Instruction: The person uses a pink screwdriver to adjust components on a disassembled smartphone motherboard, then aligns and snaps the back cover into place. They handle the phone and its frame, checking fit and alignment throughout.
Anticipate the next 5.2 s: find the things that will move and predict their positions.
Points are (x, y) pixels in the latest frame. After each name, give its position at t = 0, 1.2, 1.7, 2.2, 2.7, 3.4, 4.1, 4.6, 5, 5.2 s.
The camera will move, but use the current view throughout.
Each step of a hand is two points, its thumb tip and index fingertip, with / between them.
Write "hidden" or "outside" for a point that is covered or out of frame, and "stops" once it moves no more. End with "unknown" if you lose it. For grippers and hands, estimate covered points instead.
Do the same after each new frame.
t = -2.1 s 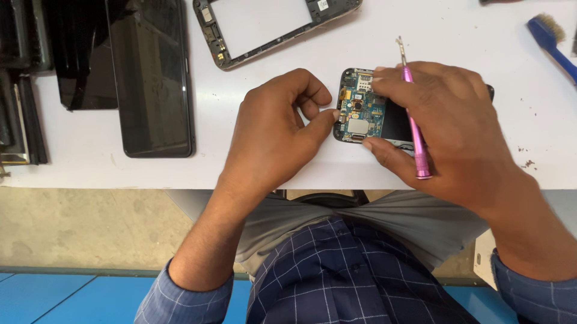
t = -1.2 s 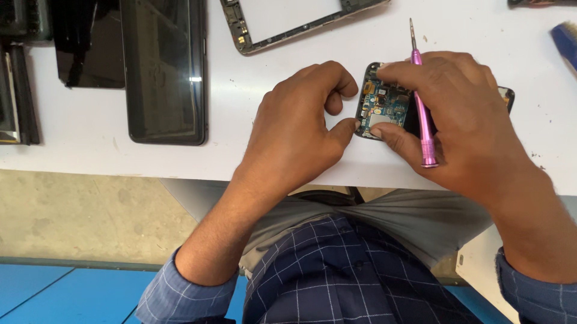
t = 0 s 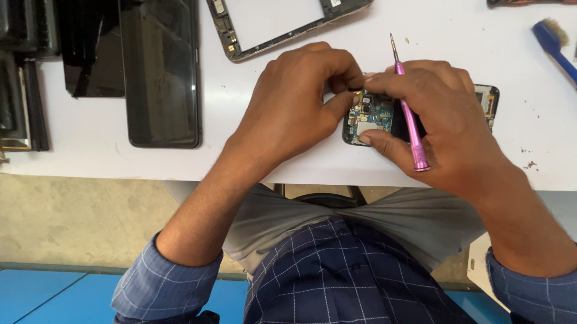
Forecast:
pink screwdriver: (407, 107) (409, 108) (409, 107) (410, 108) (450, 95) (472, 74) (404, 72) stops
left hand: (350, 97)/(353, 87) (347, 98)/(350, 91) (351, 100)/(347, 96) (353, 101)/(347, 97) (353, 111)/(353, 84) (345, 108)/(347, 69) (363, 144)/(356, 133) stops
right hand: (364, 147)/(372, 87) (366, 144)/(373, 88) (364, 145)/(372, 86) (365, 146)/(373, 86) (419, 94)/(422, 48) (423, 77)/(410, 90) (362, 105)/(376, 82) (364, 101)/(378, 91) stops

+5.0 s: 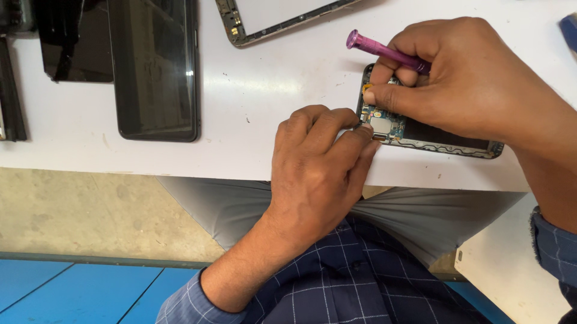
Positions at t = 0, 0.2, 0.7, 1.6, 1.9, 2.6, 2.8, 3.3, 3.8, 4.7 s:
pink screwdriver: (418, 64) (419, 65) (417, 68) (414, 74) (413, 74) (412, 76) (411, 77) (413, 73) stops
left hand: (374, 144)/(370, 130) (374, 144)/(370, 131) (373, 143)/(369, 132) (374, 144)/(368, 133) (374, 143)/(369, 131) (376, 142)/(368, 135) (374, 143)/(365, 133) (375, 140)/(362, 140) (374, 141)/(365, 137) (375, 139)/(361, 91)
right hand: (375, 93)/(388, 84) (375, 92)/(390, 84) (381, 92)/(386, 84) (373, 95)/(387, 92) (372, 97)/(385, 94) (375, 91)/(387, 82) (374, 92)/(386, 82) (386, 92)/(392, 79) (389, 90)/(385, 79) (376, 109)/(386, 77)

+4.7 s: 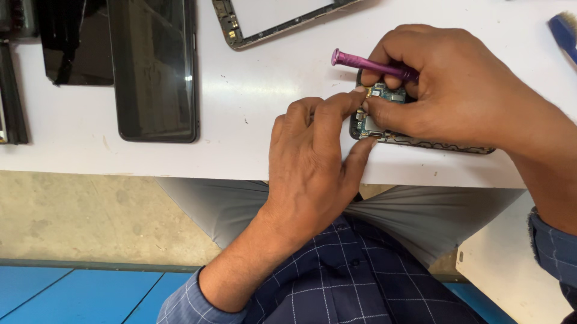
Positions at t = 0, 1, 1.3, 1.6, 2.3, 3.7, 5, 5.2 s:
pink screwdriver: (406, 74) (406, 76) (405, 75) (403, 75) (416, 72) (483, 48) (477, 45) (477, 45)
opened smartphone with exposed motherboard: (426, 108) (424, 111) (423, 110) (422, 111) (425, 110) (437, 108) (394, 112) (394, 113)
left hand: (369, 140)/(354, 93) (368, 142)/(355, 97) (368, 143)/(355, 99) (368, 144)/(353, 97) (369, 143)/(353, 88) (371, 145)/(369, 86) (378, 169)/(359, 93) (374, 168)/(357, 93)
right hand: (370, 110)/(379, 79) (371, 110)/(377, 81) (372, 110)/(378, 81) (368, 112)/(378, 81) (387, 91)/(381, 74) (473, 51)/(471, 46) (400, 181)/(418, 105) (394, 180)/(410, 106)

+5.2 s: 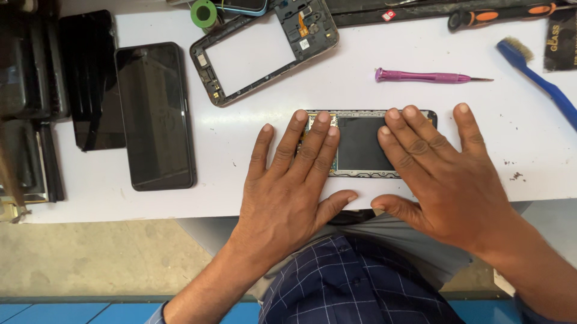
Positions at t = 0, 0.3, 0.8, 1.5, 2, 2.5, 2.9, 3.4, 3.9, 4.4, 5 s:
black phone back frame: (264, 50) (264, 50) (264, 50) (264, 50) (264, 50) (264, 50) (264, 50) (263, 41) (296, 14) (340, 64) (387, 106)
left hand: (355, 197)/(330, 132) (359, 207)/(332, 131) (361, 225)/(324, 130) (360, 217)/(315, 132) (341, 208)/(291, 134) (342, 210)/(309, 142) (343, 207)/(304, 135) (266, 96)/(261, 72) (260, 76)/(259, 65) (325, 132)/(329, 126) (287, 168)/(254, 114)
right hand: (374, 206)/(383, 136) (385, 205)/(400, 130) (414, 197)/(447, 116) (403, 206)/(432, 136) (404, 211)/(429, 139) (400, 210)/(429, 139) (400, 207)/(429, 138) (400, 198)/(431, 132) (408, 196)/(440, 129) (366, 189)/(447, 94) (425, 183)/(490, 96)

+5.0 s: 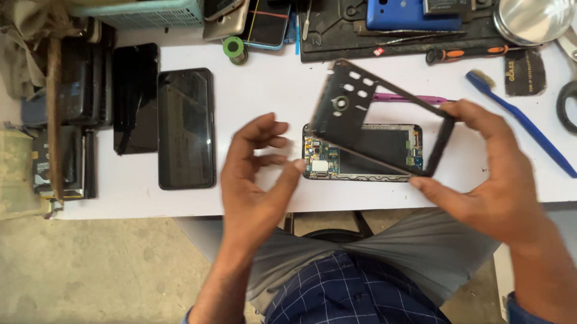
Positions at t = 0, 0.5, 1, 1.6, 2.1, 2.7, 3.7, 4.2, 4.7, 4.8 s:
black phone back frame: (382, 120) (424, 127) (406, 140) (407, 141) (389, 148) (388, 144) (390, 141) (396, 120) (433, 69) (439, 75)
left hand: (298, 166)/(273, 121) (286, 176)/(264, 127) (278, 181)/(261, 128) (276, 183)/(262, 129) (276, 182)/(263, 130) (287, 186)/(273, 125) (300, 190)/(287, 113) (304, 185)/(287, 111) (318, 178)/(297, 114) (318, 179)/(298, 114)
right hand: (416, 183)/(461, 107) (452, 178)/(509, 101) (446, 182)/(477, 108) (446, 184)/(470, 110) (430, 184)/(450, 112) (430, 182)/(446, 109) (428, 178)/(448, 105) (429, 166)/(453, 103) (431, 138)/(444, 117) (382, 167)/(388, 153)

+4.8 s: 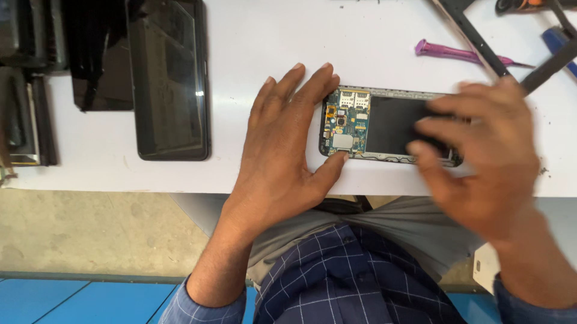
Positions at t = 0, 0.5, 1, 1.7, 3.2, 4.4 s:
left hand: (340, 156)/(325, 71) (346, 156)/(327, 71) (345, 155)/(331, 72) (346, 157)/(336, 79) (355, 164)/(364, 154) (359, 167)/(362, 140)
right hand: (417, 146)/(430, 129) (378, 160)/(384, 151) (371, 163)/(380, 153) (371, 163)/(377, 157) (374, 159)/(383, 155) (387, 172)/(388, 163)

